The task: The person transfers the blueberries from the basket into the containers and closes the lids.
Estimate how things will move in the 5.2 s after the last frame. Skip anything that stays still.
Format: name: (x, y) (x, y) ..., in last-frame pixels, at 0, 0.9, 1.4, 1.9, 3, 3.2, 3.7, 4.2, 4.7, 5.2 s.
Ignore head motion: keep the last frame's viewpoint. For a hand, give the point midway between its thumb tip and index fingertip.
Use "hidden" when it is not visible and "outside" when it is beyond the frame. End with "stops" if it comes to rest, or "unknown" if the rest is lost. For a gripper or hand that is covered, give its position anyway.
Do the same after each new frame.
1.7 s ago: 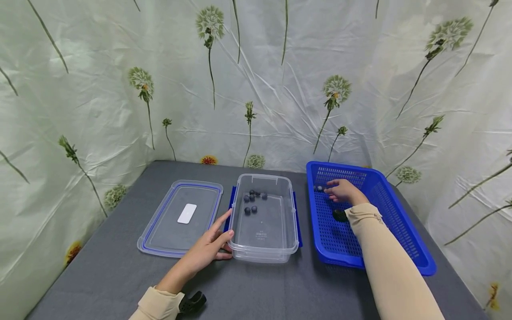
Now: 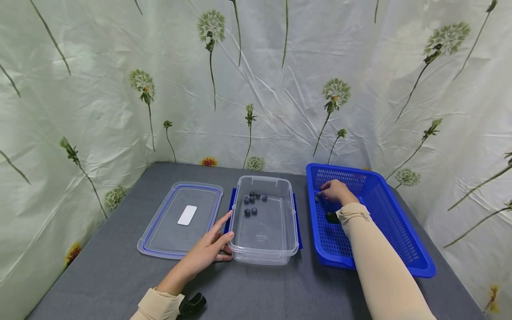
blueberry: (322, 193) (327, 189) (325, 190) (319, 189) (284, 197) (273, 200) (258, 203) (238, 213) stops
right hand: (320, 193) (327, 190) (325, 191) (318, 188) (285, 193) (276, 194) (262, 197) (257, 200) (261, 195) (270, 185)

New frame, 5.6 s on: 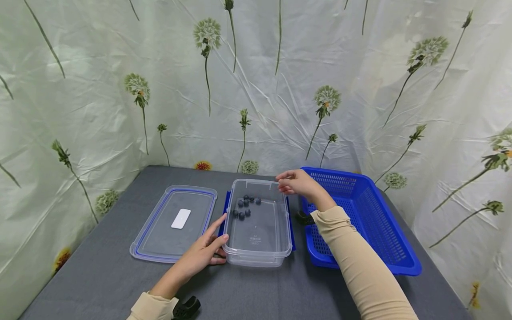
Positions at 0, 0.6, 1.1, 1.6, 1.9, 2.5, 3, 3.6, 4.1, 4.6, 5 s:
blueberry: (311, 198) (311, 198) (311, 198) (311, 198) (311, 198) (311, 196) (315, 192) (313, 188) (307, 190) (291, 193) (272, 201)
right hand: (276, 181) (297, 177) (310, 182) (314, 196) (312, 198) (313, 198) (315, 195) (312, 190) (306, 192) (290, 195) (270, 201)

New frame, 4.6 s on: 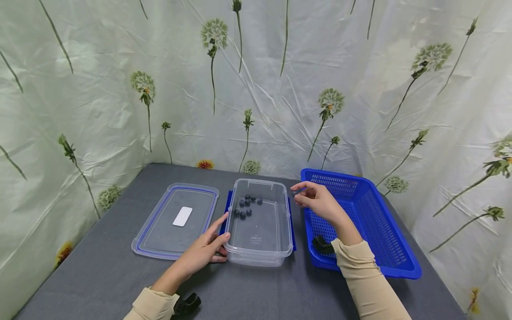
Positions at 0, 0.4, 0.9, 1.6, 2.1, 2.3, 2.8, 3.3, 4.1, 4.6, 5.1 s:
blueberry: (294, 194) (275, 201) (258, 210) (275, 225) stops
right hand: (292, 195) (273, 201) (253, 211) (263, 198) (280, 188) (287, 185) (301, 180) (311, 184) (311, 202) stops

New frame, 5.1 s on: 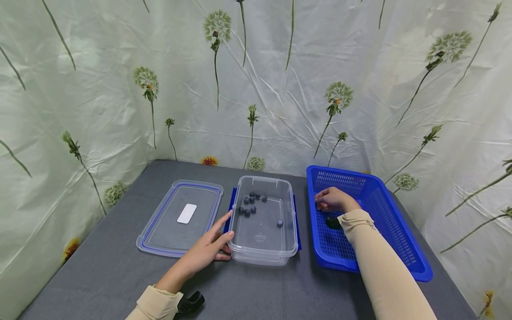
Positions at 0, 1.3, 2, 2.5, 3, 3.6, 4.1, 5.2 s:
blueberry: (317, 202) (315, 184) (288, 185) (272, 190) (280, 215) stops
left hand: (230, 223) (230, 224) (230, 224) (230, 224) (229, 223) (228, 223) (201, 210) (152, 196)
right hand: (315, 203) (313, 184) (287, 183) (271, 188) (265, 190) (260, 189) (238, 191) (187, 228)

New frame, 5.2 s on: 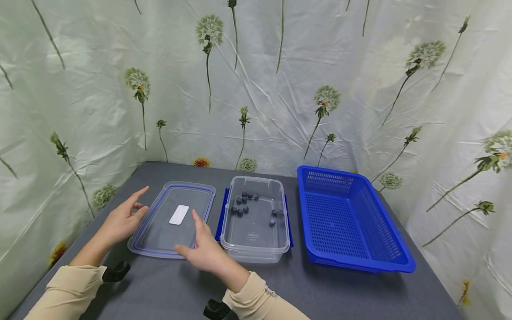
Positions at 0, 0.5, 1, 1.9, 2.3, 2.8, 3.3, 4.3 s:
clear plastic lid with blue seal: (174, 219) (174, 218) (172, 218) (199, 199) (231, 197) (260, 197) (265, 194) (277, 171)
left hand: (144, 197) (142, 203) (138, 209) (162, 191) (193, 194) (222, 194) (227, 189) (234, 176)
right hand: (180, 228) (182, 232) (181, 230) (224, 217) (265, 210) (296, 204) (300, 200) (309, 179)

